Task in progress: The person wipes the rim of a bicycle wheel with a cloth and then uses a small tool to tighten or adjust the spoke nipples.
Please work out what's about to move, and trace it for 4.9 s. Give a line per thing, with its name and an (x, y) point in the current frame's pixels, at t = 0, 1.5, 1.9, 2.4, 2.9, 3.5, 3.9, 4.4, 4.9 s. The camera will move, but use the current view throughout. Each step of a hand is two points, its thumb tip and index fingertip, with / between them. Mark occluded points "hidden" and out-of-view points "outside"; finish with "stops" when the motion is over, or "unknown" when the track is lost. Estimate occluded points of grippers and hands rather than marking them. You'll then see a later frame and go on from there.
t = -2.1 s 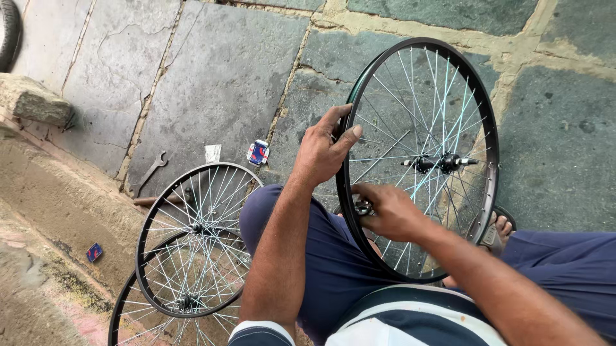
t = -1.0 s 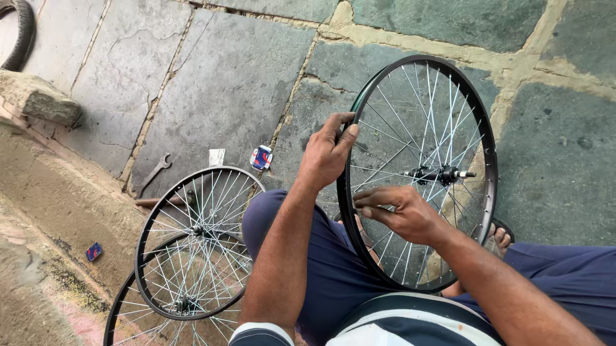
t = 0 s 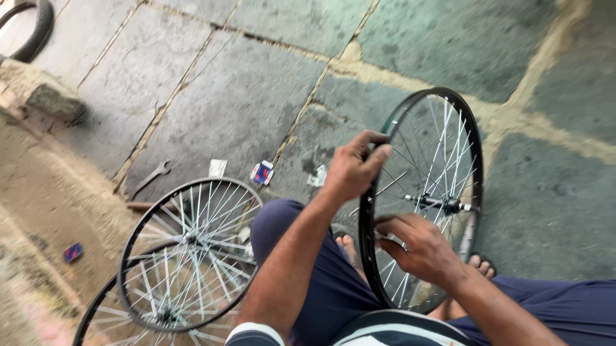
black-rimmed spoked bicycle wheel: (428, 203) (420, 214) (438, 209) (444, 206) (449, 209) (447, 208) (447, 207) (435, 195) (420, 199)
small metal spoke key: (381, 235) (421, 228) (435, 224) (439, 228) (440, 227) (436, 237) (445, 224) (454, 208) (463, 192)
left hand: (390, 150)/(386, 140) (409, 229)/(446, 225) (423, 223)/(454, 212) (426, 228)/(460, 213) (428, 224)/(454, 214) (425, 230)/(455, 218) (439, 217)/(466, 214) (404, 273)/(411, 208) (398, 262)/(402, 199)
right hand: (379, 246)/(376, 231) (407, 255)/(413, 212) (432, 233)/(443, 217) (428, 230)/(444, 213) (422, 229)/(442, 220) (421, 227)/(444, 220) (438, 230)/(446, 214) (474, 181)/(462, 168) (471, 205)/(473, 185)

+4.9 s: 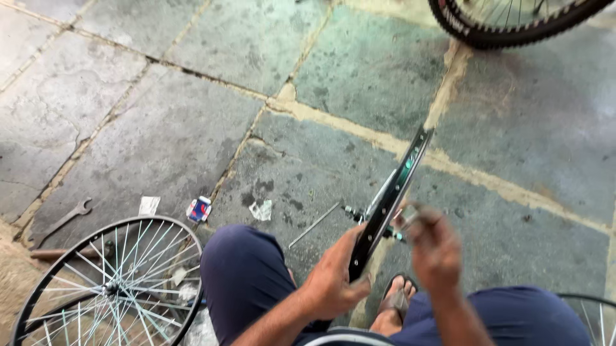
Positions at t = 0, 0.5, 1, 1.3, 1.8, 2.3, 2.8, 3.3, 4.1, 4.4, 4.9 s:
black-rimmed spoked bicycle wheel: (381, 219) (380, 224) (366, 224) (367, 221) (368, 221) (369, 222) (368, 223) (372, 226) (368, 220) (372, 214) (368, 224)
small metal spoke key: (406, 215) hidden hidden hidden hidden hidden hidden hidden hidden (414, 212) (386, 233)
left hand: (366, 276)/(366, 220) (379, 282)/(353, 216) (371, 277)/(336, 212) (375, 283)/(343, 215) (376, 280)/(341, 209) (377, 282)/(340, 211) (377, 284)/(339, 212) (378, 291)/(343, 217) (407, 204)/(383, 146) (368, 258)/(358, 196) (373, 277)/(354, 212)
right hand: (412, 225)/(412, 210) (363, 255)/(361, 232) (371, 247)/(374, 233) (358, 241)/(366, 226) (371, 247)/(379, 231) (373, 248)/(383, 242) (370, 228)/(379, 216) (371, 243)/(374, 223) (387, 222)/(379, 213) (417, 227)/(416, 215) (388, 230)/(380, 219)

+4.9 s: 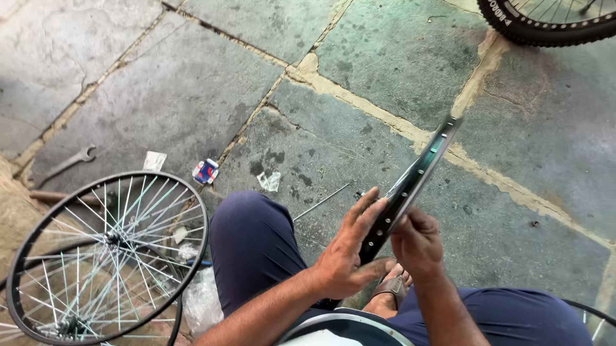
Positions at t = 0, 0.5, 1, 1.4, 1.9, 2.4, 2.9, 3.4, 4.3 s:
left hand: (390, 264)/(379, 197) (392, 262)/(363, 185) (389, 262)/(361, 186) (392, 266)/(365, 188) stops
right hand: (405, 219)/(398, 207) (409, 207)/(391, 200) (378, 239)/(365, 216) (390, 240)/(389, 226) (398, 232)/(382, 216) (401, 234)/(395, 220) (393, 233)/(381, 208) (412, 223)/(409, 209) (376, 214)/(386, 197)

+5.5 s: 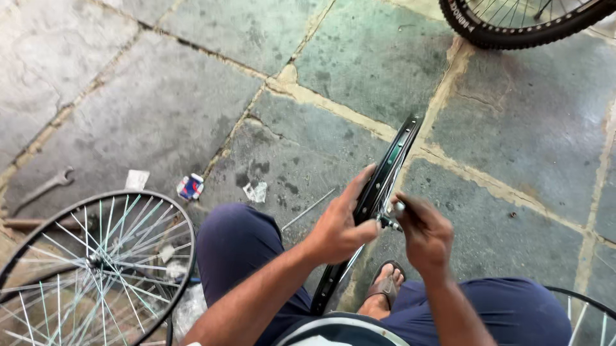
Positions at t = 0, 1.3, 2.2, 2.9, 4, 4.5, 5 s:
black-rimmed spoked bicycle wheel: (371, 211) (366, 207) (373, 201) (379, 203) (382, 203) (385, 204) (387, 206)
small metal spoke key: (398, 207) hidden hidden (393, 222) hidden hidden (400, 227)
left hand: (374, 229)/(371, 172) (370, 246)/(338, 183) (377, 248)/(346, 184) (383, 256)/(352, 187) (385, 259)/(353, 190) (387, 261)/(358, 190) (389, 266)/(360, 194)
right hand: (398, 214)/(398, 200) (361, 210)/(366, 190) (381, 212)/(385, 191) (393, 236)/(405, 205) (386, 235)/(371, 209) (415, 224)/(414, 204) (376, 238)/(376, 215)

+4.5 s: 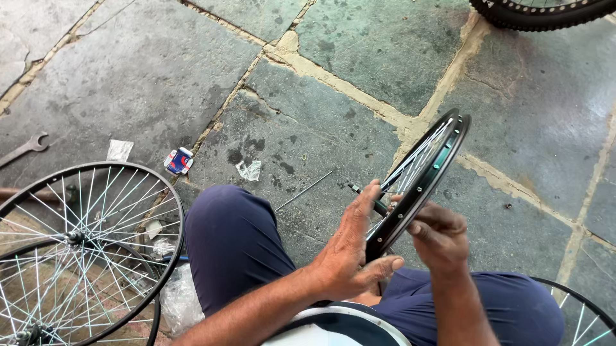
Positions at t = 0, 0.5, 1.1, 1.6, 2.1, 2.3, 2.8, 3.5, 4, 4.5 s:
small metal spoke key: hidden (409, 226) hidden hidden hidden (398, 206) (395, 208) (406, 226) stops
left hand: (397, 265)/(370, 187) (398, 269)/(372, 191) (397, 270)/(368, 190) (415, 244)/(398, 164) (384, 268)/(390, 208) (385, 269)/(384, 205) (392, 270)/(377, 190) (392, 269)/(363, 187) (393, 272)/(364, 190) (393, 274)/(364, 192)
right hand: (428, 226)/(428, 205) (382, 236)/(384, 212) (400, 234)/(382, 214) (414, 205)/(405, 190) (417, 222)/(421, 209) (424, 217)/(423, 204) (407, 227)/(408, 215) (386, 212)/(399, 199) (387, 243)/(380, 221) (396, 238)/(400, 211)

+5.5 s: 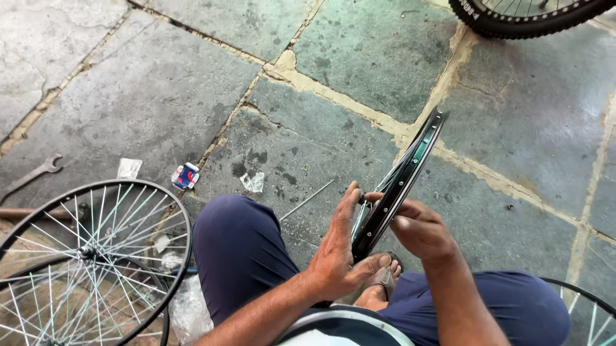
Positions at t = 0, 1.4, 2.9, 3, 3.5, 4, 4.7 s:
black-rimmed spoked bicycle wheel: (383, 207) (385, 206) (384, 200) (382, 202) (382, 200) (367, 212) (380, 207)
small metal spoke key: hidden hidden hidden hidden (394, 218) (395, 208) (384, 207)
left hand: (386, 258)/(351, 189) (381, 257)/(355, 184) (384, 260)/(353, 187) (382, 258)/(351, 185) (380, 259)/(353, 186) (392, 206)/(387, 140) (369, 262)/(351, 192)
right hand: (393, 230)/(376, 211) (373, 204)/(372, 196) (378, 193)/(380, 183) (367, 227)/(359, 202) (398, 223)/(389, 209) (401, 208)/(403, 196) (384, 218)/(396, 202)

